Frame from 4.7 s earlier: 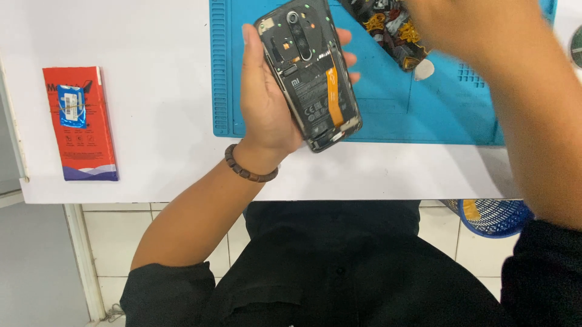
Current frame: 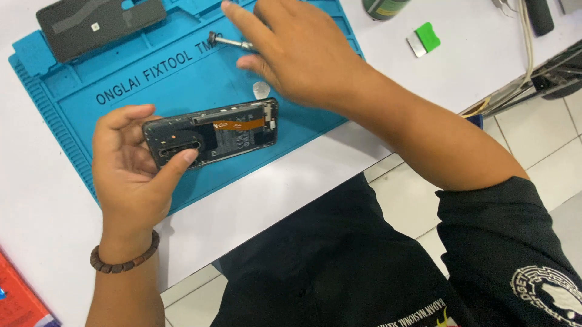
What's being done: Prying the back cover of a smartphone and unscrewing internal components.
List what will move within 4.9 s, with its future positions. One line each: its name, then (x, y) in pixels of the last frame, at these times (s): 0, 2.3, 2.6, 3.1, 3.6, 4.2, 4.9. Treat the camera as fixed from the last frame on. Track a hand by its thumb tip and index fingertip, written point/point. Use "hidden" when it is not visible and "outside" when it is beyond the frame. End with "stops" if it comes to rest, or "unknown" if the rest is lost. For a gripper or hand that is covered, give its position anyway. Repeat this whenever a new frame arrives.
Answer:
black smartphone with exposed battery: (211, 134) (164, 118) (147, 123) (134, 130) (138, 131) (132, 132) (137, 129)
green electric rotary tool: hidden hidden (323, 158) (315, 153) (311, 151) (305, 149) (296, 146)
left hand: (192, 150)/(149, 113) (163, 123)/(128, 83) (151, 126)/(113, 97) (145, 132)/(99, 107) (147, 131)/(107, 117) (142, 134)/(104, 114) (151, 132)/(97, 98)

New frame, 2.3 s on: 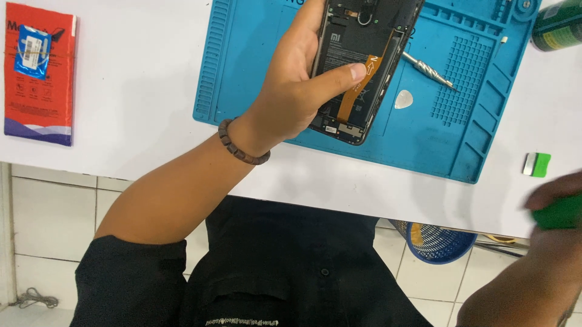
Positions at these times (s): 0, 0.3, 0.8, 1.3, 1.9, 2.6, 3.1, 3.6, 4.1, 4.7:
black smartphone with exposed battery: (364, 59) (350, 52) (341, 50) (342, 53) (341, 51) (343, 51) (349, 59) (351, 68) (358, 66) (370, 78)
green electric rotary tool: hidden (408, 184) (409, 176) (407, 172) (405, 167) (404, 160) (410, 155) (422, 153) (417, 153) (424, 139)
left hand: (362, 62)/(365, 6) (351, 57)/(348, 8) (348, 59)/(335, 8) (348, 59)/(332, 22) (350, 60)/(334, 16) (354, 63)/outside (357, 73)/outside (355, 88)/(336, 2) (360, 85)/(351, 11) (363, 102)/(352, 20)

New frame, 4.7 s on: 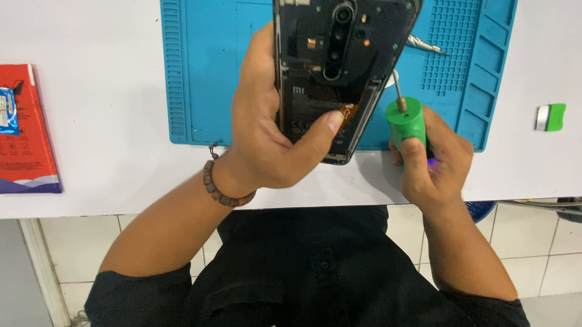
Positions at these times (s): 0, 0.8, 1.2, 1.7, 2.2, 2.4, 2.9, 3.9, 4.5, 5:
black smartphone with exposed battery: (332, 82) (349, 93) (318, 76) (331, 84) (324, 80) (327, 80) (334, 85) (340, 88) (342, 88) (327, 82)
green electric rotary tool: (407, 129) (416, 129) (414, 137) (425, 137) (417, 147) (405, 148) (409, 145) (408, 139) (413, 133) (395, 147)
left hand: (329, 109)/(300, 20) (344, 130)/(322, 47) (325, 96)/(309, 19) (337, 102)/(323, 28) (332, 103)/(306, 29) (335, 103)/(310, 28) (338, 107)/(321, 37) (343, 113)/(328, 42) (342, 112)/(330, 40) (336, 103)/(319, 31)
right hand: (414, 139)/(397, 112) (419, 138)/(403, 114) (419, 151)/(407, 117) (419, 149)/(414, 119) (420, 163)/(407, 118) (407, 163)/(399, 120) (411, 157)/(399, 126) (410, 155)/(396, 121) (416, 150)/(397, 117) (398, 160)/(383, 132)

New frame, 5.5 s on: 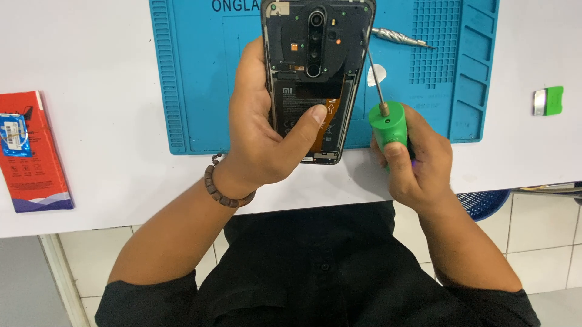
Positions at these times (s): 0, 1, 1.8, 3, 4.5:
black smartphone with exposed battery: (313, 85) (345, 95) (351, 91) (360, 136) (278, 48)
green electric rotary tool: (390, 129) (460, 131) (460, 118) (462, 86) (428, 144)
left hand: (320, 104)/(300, 40) (337, 120)/(337, 56) (338, 124)/(345, 67) (345, 154)/(378, 90) (289, 65)/(262, 25)
right hand: (393, 143)/(379, 112) (454, 151)/(454, 102) (456, 136)/(461, 96) (423, 129)/(450, 64) (420, 162)/(418, 120)

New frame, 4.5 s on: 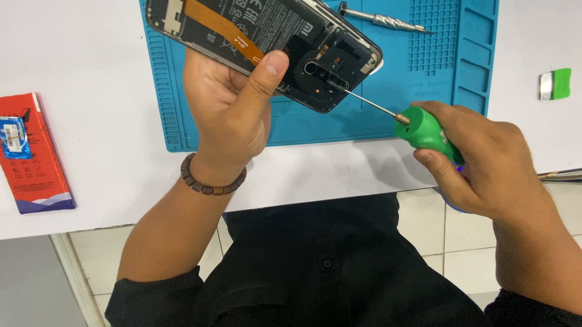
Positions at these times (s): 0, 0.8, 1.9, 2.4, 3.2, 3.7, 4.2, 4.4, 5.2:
black smartphone with exposed battery: (264, 38) (267, 45) (264, 64) (282, 76) (299, 83) (317, 92) (331, 110) (336, 113) (340, 116)
green electric rotary tool: (427, 134) (417, 135) (422, 139) (406, 128) (405, 101) (439, 92) (469, 109) (477, 100) (468, 110)
left hand: (276, 56)/(245, 14) (284, 67)/(255, 25) (280, 61)/(255, 24) (303, 79)/(280, 38) (317, 88)/(303, 47) (333, 110)/(323, 70) (340, 118)/(336, 60) (343, 126)/(346, 68) (348, 129)/(350, 82)
right hand: (419, 153)/(417, 109) (414, 149)/(405, 115) (418, 153)/(408, 118) (404, 141)/(397, 108) (403, 115)/(395, 82) (437, 101)/(423, 70) (464, 127)/(465, 73) (472, 119)/(471, 70) (461, 130)/(462, 76)

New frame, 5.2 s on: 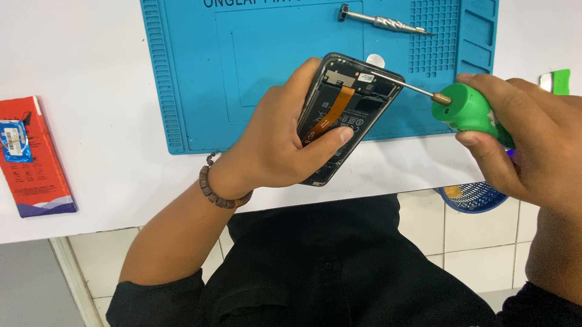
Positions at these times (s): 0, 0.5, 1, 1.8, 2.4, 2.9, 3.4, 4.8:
black smartphone with exposed battery: (344, 118) (344, 119) (342, 144) (316, 105) stops
green electric rotary tool: (470, 112) (455, 100) (444, 107) (442, 165) (356, 249) (345, 256) (337, 251) hidden
left hand: (352, 130)/(353, 83) (350, 137)/(352, 96) (356, 154)/(373, 99) (335, 117)/(341, 79) (366, 191)/(364, 207) (370, 203)/(365, 215) (358, 203)/(357, 214) (309, 139)/(316, 70)
right hand: (463, 131)/(463, 78) (450, 122)/(454, 64) (423, 125)/(434, 80) (461, 164)/(429, 124) (398, 178)/(379, 157) (388, 161)/(392, 159) (521, 183)/(520, 200) unknown

